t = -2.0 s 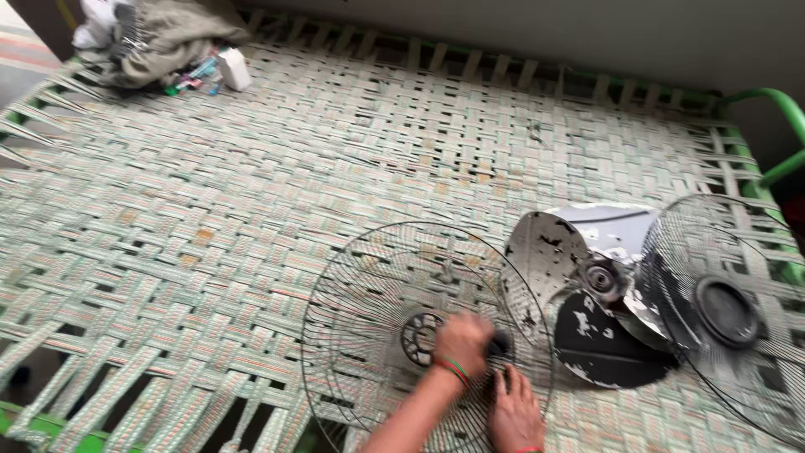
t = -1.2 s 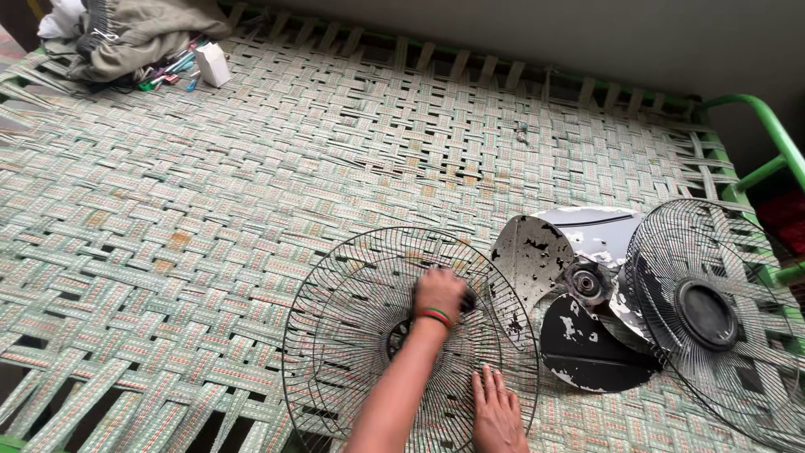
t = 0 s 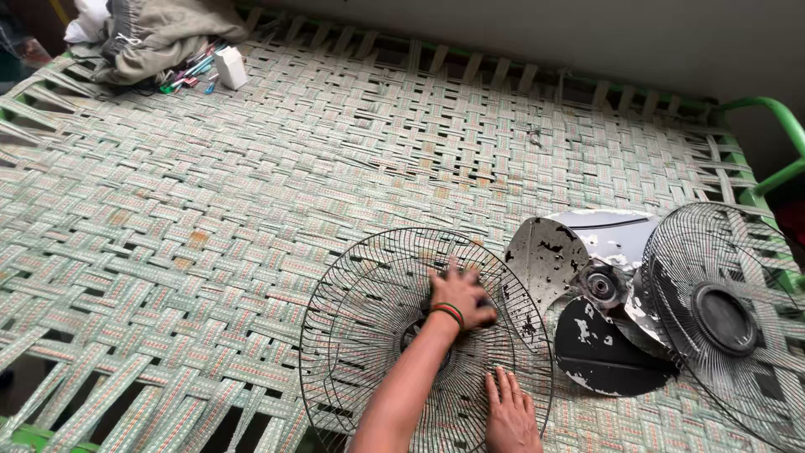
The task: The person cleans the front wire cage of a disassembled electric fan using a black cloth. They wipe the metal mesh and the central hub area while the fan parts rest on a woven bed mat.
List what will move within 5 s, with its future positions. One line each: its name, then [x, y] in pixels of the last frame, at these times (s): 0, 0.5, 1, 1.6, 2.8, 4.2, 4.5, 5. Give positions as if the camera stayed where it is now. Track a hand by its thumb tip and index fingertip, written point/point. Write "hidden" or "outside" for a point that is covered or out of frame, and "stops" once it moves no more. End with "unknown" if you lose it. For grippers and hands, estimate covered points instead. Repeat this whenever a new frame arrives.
black cloth: [475, 297] [500, 315] [424, 265] [459, 317] [494, 314] [494, 340] [444, 335] [481, 345]
left hand: [487, 317]/[481, 296] [501, 328]/[505, 328] [424, 271]/[423, 260] [468, 346]/[476, 340] [500, 350]/[506, 344] [495, 343]/[497, 334] [443, 322]/[440, 302] [482, 361]/[486, 336]
right hand: [498, 408]/[492, 373] [497, 410]/[491, 370] [496, 409]/[492, 372] [500, 409]/[497, 374] [507, 414]/[506, 376] [504, 413]/[513, 382] [502, 409]/[511, 381] [492, 403]/[515, 368]

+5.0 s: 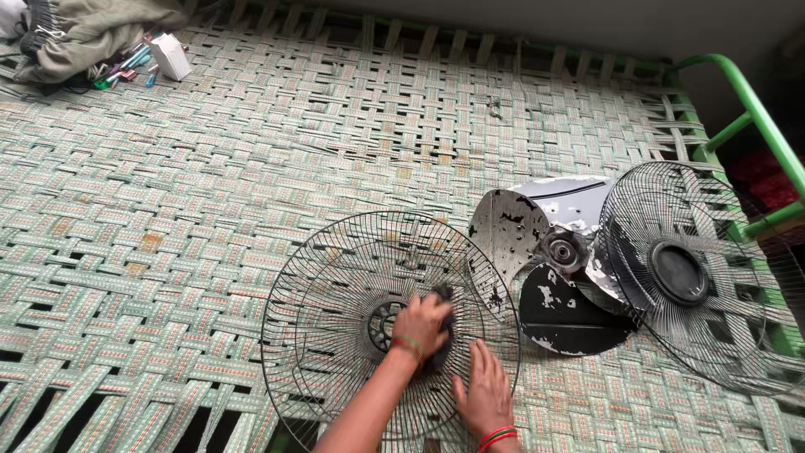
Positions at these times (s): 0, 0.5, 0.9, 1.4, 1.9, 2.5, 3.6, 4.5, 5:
black cloth: [441, 321] [480, 344] [496, 330] [590, 315] [560, 314] [536, 258] [505, 251] [475, 255] [564, 355]
wire fan cage with perforated hub: [392, 327] [394, 328] [385, 334] [477, 328] [480, 336] [482, 331] [484, 328] [482, 331] [481, 324]
left hand: [444, 336]/[446, 312] [462, 328]/[480, 324] [480, 441]/[498, 391] outside/[590, 434] [490, 419]/[466, 333] [492, 413]/[467, 335] [494, 403]/[469, 336] [467, 356]/[430, 322] [469, 356]/[436, 316]
right hand: [456, 376]/[475, 340] [470, 367]/[493, 323] [488, 342]/[513, 311] [573, 323]/[612, 297] [538, 331]/[559, 310] [521, 284]/[525, 253] [507, 271]/[496, 258] [479, 272]/[470, 253] [549, 378]/[554, 349]

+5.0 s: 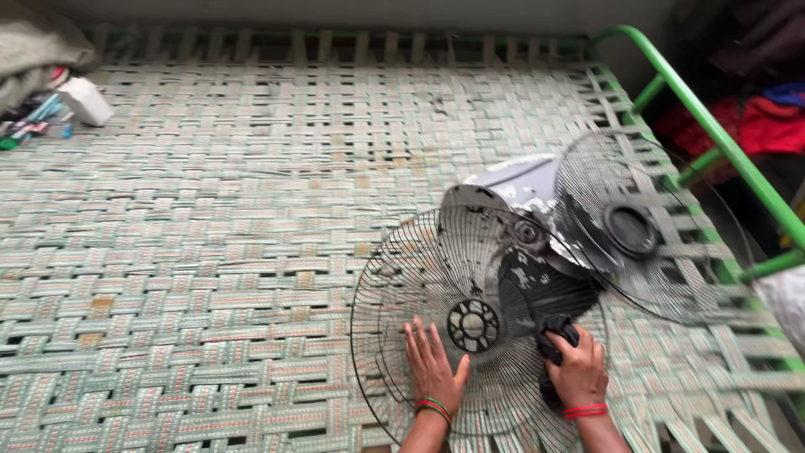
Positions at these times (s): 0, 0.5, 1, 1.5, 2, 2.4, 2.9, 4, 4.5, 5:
black cloth: [553, 338] [542, 328] [577, 343] [547, 358] [545, 347] [528, 337] [561, 322] [569, 336] [640, 357] [616, 342]
wire fan cage with perforated hub: [473, 325] [480, 324] [481, 325] [483, 327] [479, 325] [479, 325] [491, 336] [495, 338] [548, 343] [530, 338]
left hand: [467, 358]/[428, 325] [498, 375]/[492, 337] [500, 372]/[497, 336] [507, 377]/[494, 337] [505, 375]/[492, 335] [506, 375]/[492, 337] [525, 391]/[512, 349] [533, 385]/[513, 333] [574, 400]/[565, 341] [551, 395]/[528, 342]
right hand: [544, 364]/[544, 335] [532, 342]/[540, 315] [583, 366]/[570, 344] [565, 387]/[548, 367] [560, 369]/[548, 351] [536, 367]/[528, 344] [554, 344]/[558, 317] [569, 369]/[565, 337] [627, 384]/[635, 352] [615, 371]/[607, 345]

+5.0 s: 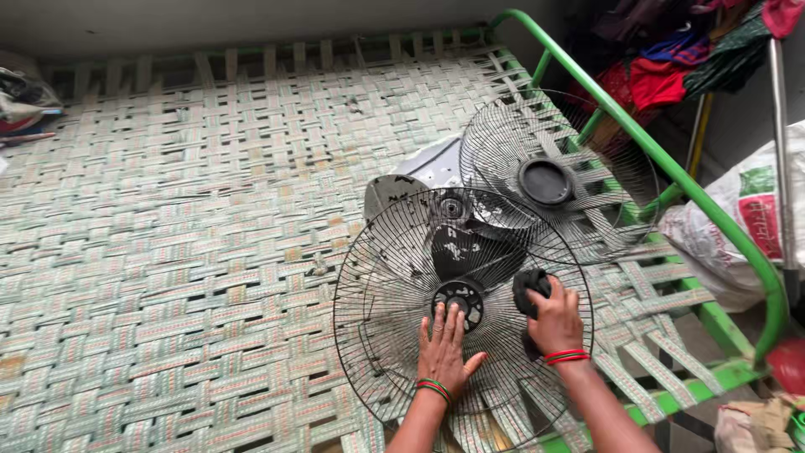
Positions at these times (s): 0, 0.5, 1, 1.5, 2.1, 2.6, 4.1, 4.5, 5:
black cloth: [531, 292] [525, 289] [519, 288] [536, 290] [506, 297] [501, 292] [532, 306] [505, 264] [438, 258]
wire fan cage with perforated hub: [458, 306] [456, 307] [456, 306] [470, 306] [479, 296] [479, 294] [486, 295] stops
left hand: [484, 354]/[457, 310] [482, 357]/[456, 311] [483, 358]/[458, 310] [486, 332]/[477, 310] [480, 329]/[477, 299] [479, 342]/[472, 304] [485, 352]/[458, 298] [482, 365]/[446, 298] [474, 371]/[446, 305]
right hand: [534, 318]/[524, 296] [523, 312]/[518, 295] [523, 312]/[514, 291] [534, 314]/[535, 288] [526, 316]/[511, 305] [517, 310]/[506, 305] [536, 339]/[530, 310] [511, 290]/[505, 264] [455, 276]/[445, 273]

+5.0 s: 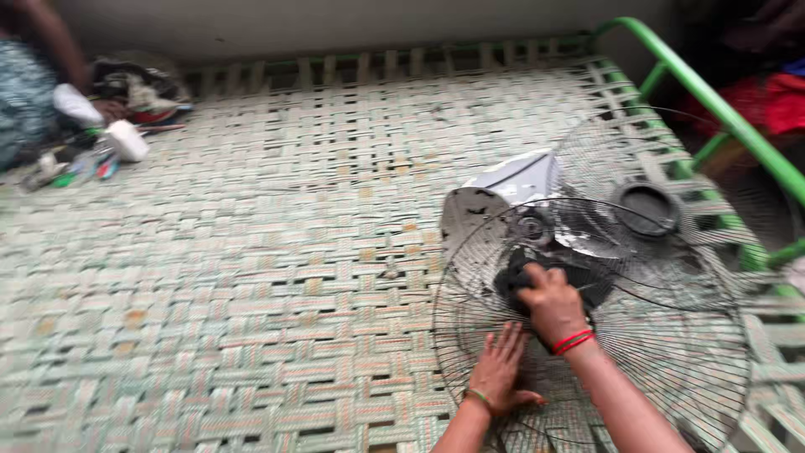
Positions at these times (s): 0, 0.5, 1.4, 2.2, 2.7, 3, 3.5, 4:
black cloth: [517, 281] [555, 280] [558, 311] [528, 322] [558, 347] [462, 321] [520, 338] [529, 329]
wire fan cage with perforated hub: [566, 321] [576, 329] [575, 331] [573, 326] [575, 334] [571, 330] [590, 342] [593, 332]
left hand: [543, 407]/[520, 330] [546, 404]/[507, 319] [546, 406]/[495, 324] [508, 377]/[477, 322] [497, 367]/[457, 317] [459, 352]/[439, 318] [460, 350]/[446, 318] [467, 299]/[466, 284]
right hand: [534, 303]/[523, 298] [556, 302]/[546, 296] [574, 338]/[560, 321] [546, 339]/[525, 327] [570, 374]/[551, 360] [481, 343]/[466, 333] [525, 364]/[517, 358] [545, 354]/[530, 342]

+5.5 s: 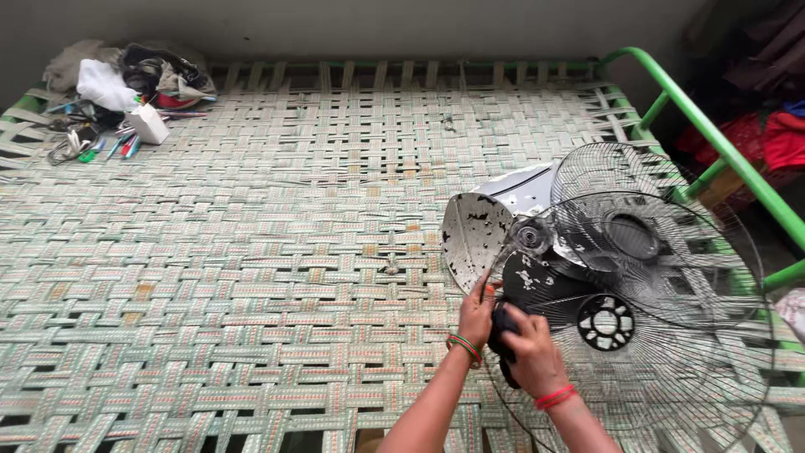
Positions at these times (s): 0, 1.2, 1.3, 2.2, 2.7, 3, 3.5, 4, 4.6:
black cloth: [504, 331] [518, 339] [494, 347] [576, 346] [511, 360] [567, 329] [597, 275] [517, 292] [514, 262]
wire fan cage with perforated hub: [605, 322] [585, 319] [588, 320] [601, 313] [595, 315] [598, 307] [600, 296] [589, 299] [588, 306]
left hand: [491, 286]/[491, 269] [472, 286]/[474, 274] [473, 287]/[475, 275] [490, 279]/[488, 256] [483, 277]/[483, 254] [495, 264]/[498, 237] [487, 271]/[490, 240] [491, 273]/[488, 245] [488, 280]/[487, 252]
right hand: [512, 352]/[506, 341] [519, 363]/[516, 338] [500, 375]/[493, 348] [581, 363]/[577, 347] [523, 384]/[518, 364] [551, 358]/[564, 337] [580, 283]/[605, 269] [508, 311]/[510, 297] [500, 287]/[506, 263]

